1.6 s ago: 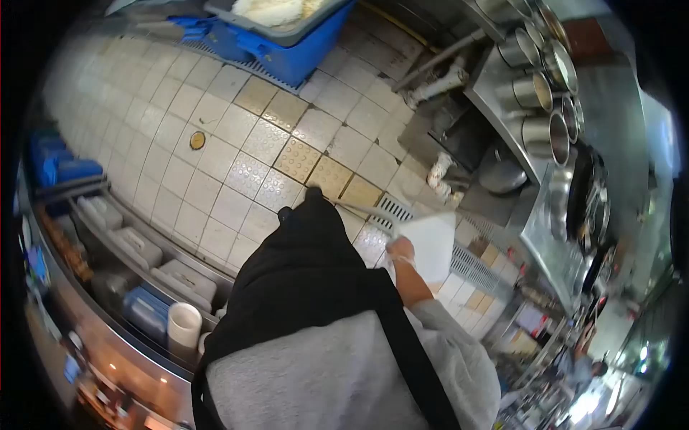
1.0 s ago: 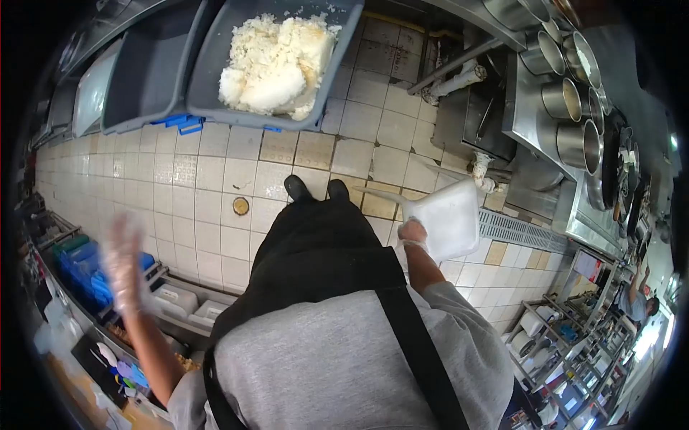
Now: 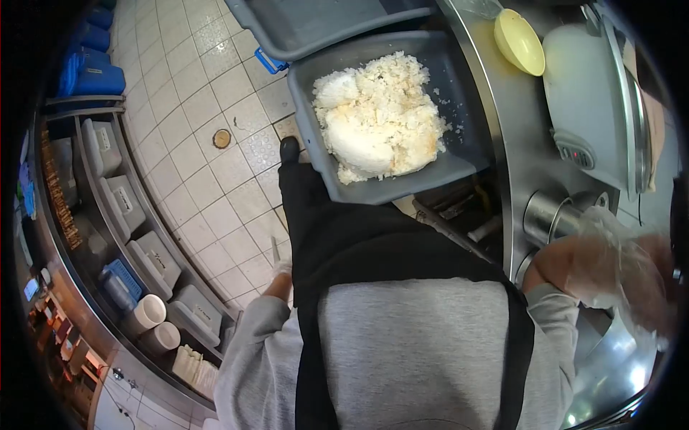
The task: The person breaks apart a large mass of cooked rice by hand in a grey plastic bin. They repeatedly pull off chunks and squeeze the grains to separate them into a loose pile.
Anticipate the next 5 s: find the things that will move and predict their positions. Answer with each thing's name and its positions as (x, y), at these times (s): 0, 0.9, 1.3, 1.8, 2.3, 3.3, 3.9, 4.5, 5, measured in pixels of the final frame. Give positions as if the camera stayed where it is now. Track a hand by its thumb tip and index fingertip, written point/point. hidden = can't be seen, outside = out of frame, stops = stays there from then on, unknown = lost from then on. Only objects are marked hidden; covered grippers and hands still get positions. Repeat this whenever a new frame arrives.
white translucent plastic lid: (278, 258) (259, 223) hidden hidden hidden hidden hidden hidden hidden
left hand: (292, 266)/(289, 264) (254, 227)/(247, 226) (246, 219)/(242, 214) (250, 150)/(239, 98) (193, 344)/(151, 337) unknown

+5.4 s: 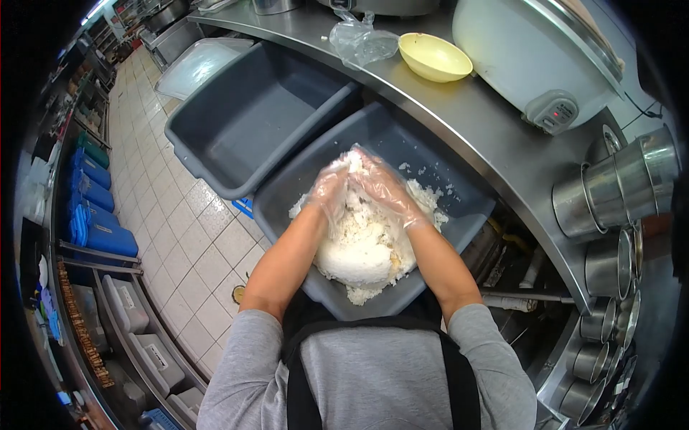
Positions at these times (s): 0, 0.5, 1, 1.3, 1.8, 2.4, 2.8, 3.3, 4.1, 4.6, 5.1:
left hand: (350, 167)/(355, 166) (353, 164)/(355, 165) (346, 151)/(369, 160) (369, 167)/(372, 162) (359, 158)/(367, 163) (361, 163)/(366, 161) (359, 168)/(366, 165) (365, 168)/(366, 157) (380, 159)/(367, 162) (389, 210)/(386, 189) (376, 184)/(362, 160)
right hand: (353, 181)/(359, 154) (364, 164)/(364, 156) (347, 190)/(356, 145) (357, 179)/(359, 152) (375, 156)/(378, 141) (354, 183)/(366, 153) (363, 188)/(370, 155) (366, 174)/(362, 142) (403, 155)/(408, 139) (415, 150)/(416, 138) (402, 159)/(401, 150)

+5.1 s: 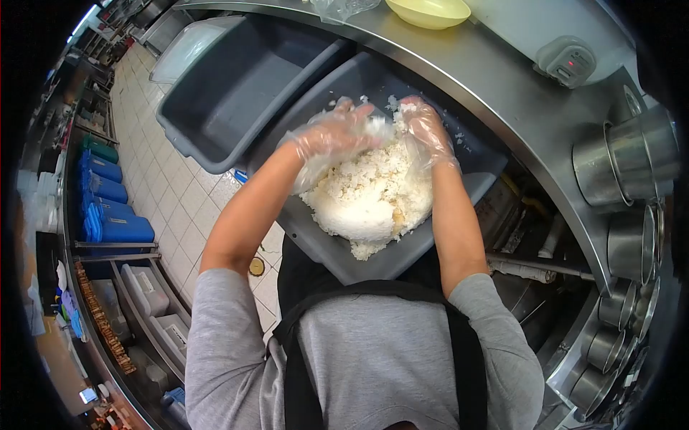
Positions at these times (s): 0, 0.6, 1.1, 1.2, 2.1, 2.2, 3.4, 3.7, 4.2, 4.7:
mass of cooked white rice: (368, 190) (371, 186) (369, 175) (370, 175) (366, 181) (367, 182) (366, 179) (367, 176) (373, 177) (367, 183)
left hand: (371, 139)/(357, 115) (369, 121)/(374, 97) (368, 181)/(351, 152) (375, 169)/(353, 140) (367, 115)/(371, 113) (367, 119)/(367, 115) (369, 124)/(375, 126) (364, 123)/(358, 116) (362, 137)/(359, 128) (340, 106)/(362, 118)
right hand: (402, 113)/(401, 103) (402, 115)/(407, 91) (392, 128)/(394, 111) (393, 124)/(399, 108) (357, 140)/(363, 107) (362, 136)/(366, 110) (379, 135)/(376, 117) (377, 131)/(382, 107) (392, 120)/(398, 101) (356, 154)/(354, 119)

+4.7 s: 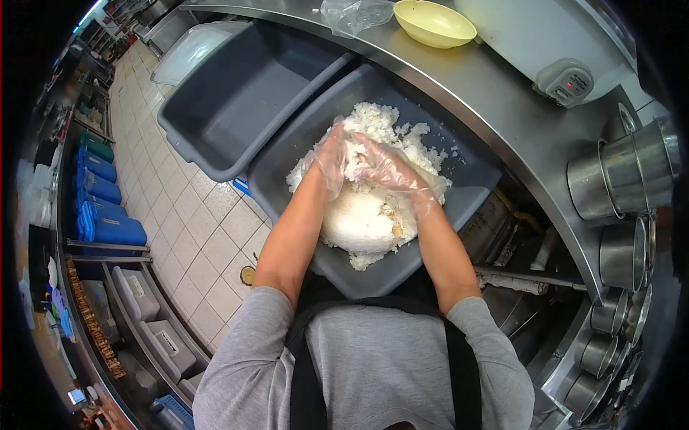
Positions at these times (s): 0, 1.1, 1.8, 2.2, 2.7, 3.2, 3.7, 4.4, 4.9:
mass of cooked white rice: (368, 198) (370, 195) (380, 191) (389, 194) (375, 192) (377, 191) (379, 189) (372, 195) (375, 197)
left hand: (345, 121)/(365, 133) (378, 144)/(381, 150) (387, 125)/(368, 114) (412, 123)/(395, 119) (396, 114)/(386, 108) (330, 149)/(324, 165) (359, 124)/(371, 129) (349, 123)/(361, 129) (377, 144)/(375, 144)
right hand: (359, 168)/(359, 134) (379, 152)/(377, 133) (428, 124)/(426, 110) (441, 122)/(445, 118) (439, 131)/(439, 127) (415, 130)/(424, 117) (367, 164)/(373, 129) (365, 160)/(377, 121) (349, 176)/(355, 144)

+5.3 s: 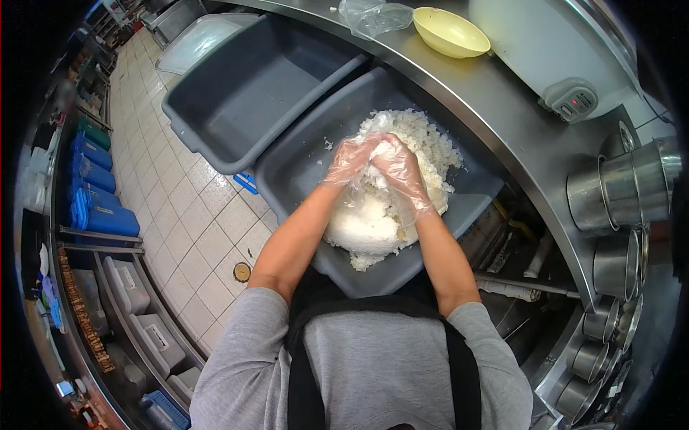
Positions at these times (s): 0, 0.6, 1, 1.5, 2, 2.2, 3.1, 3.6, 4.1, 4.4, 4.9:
left hand: (380, 139)/(379, 146) (356, 123)/(376, 133) (374, 142)/(384, 138) (375, 144)/(373, 135) (383, 148)/(386, 147) (384, 144)/(383, 139) (387, 147)/(381, 166) (366, 127)/(383, 133) (387, 149)/(384, 141) (375, 141)/(375, 138) (362, 142)/(354, 128)
right hand: (374, 156)/(376, 140) (369, 158)/(375, 127) (368, 163)/(381, 123) (386, 157)/(383, 129) (377, 149)/(386, 120) (384, 150)/(384, 125) (382, 159)/(383, 131) (398, 138)/(402, 121) (373, 166)/(376, 147) (392, 157)/(390, 148) (410, 145)/(414, 132)

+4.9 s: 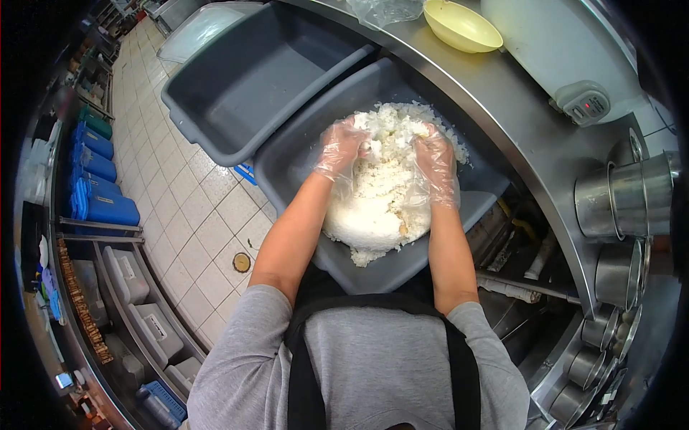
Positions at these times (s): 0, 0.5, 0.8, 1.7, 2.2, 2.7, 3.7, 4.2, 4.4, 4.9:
mass of cooked white rice: (384, 186) (390, 186) (388, 186) (399, 175) (397, 180) (387, 177) (389, 178) (393, 182) (399, 179) (393, 184)
left hand: (366, 135)/(358, 120) (385, 205)/(392, 186) (376, 152)/(386, 135) (418, 145)/(411, 151) (413, 127)/(397, 126) (370, 120)/(354, 133) (399, 88)/(393, 97) (411, 98)/(411, 87) (424, 89)/(418, 89) (431, 103)/(425, 104)
right hand: (416, 140)/(421, 126) (431, 140)/(438, 120) (431, 145)/(438, 134) (426, 122)/(418, 123) (419, 117)/(431, 104) (434, 115)/(442, 106) (432, 114)/(432, 113) (425, 118)/(429, 110) (414, 117)/(424, 98) (416, 108)/(423, 92)

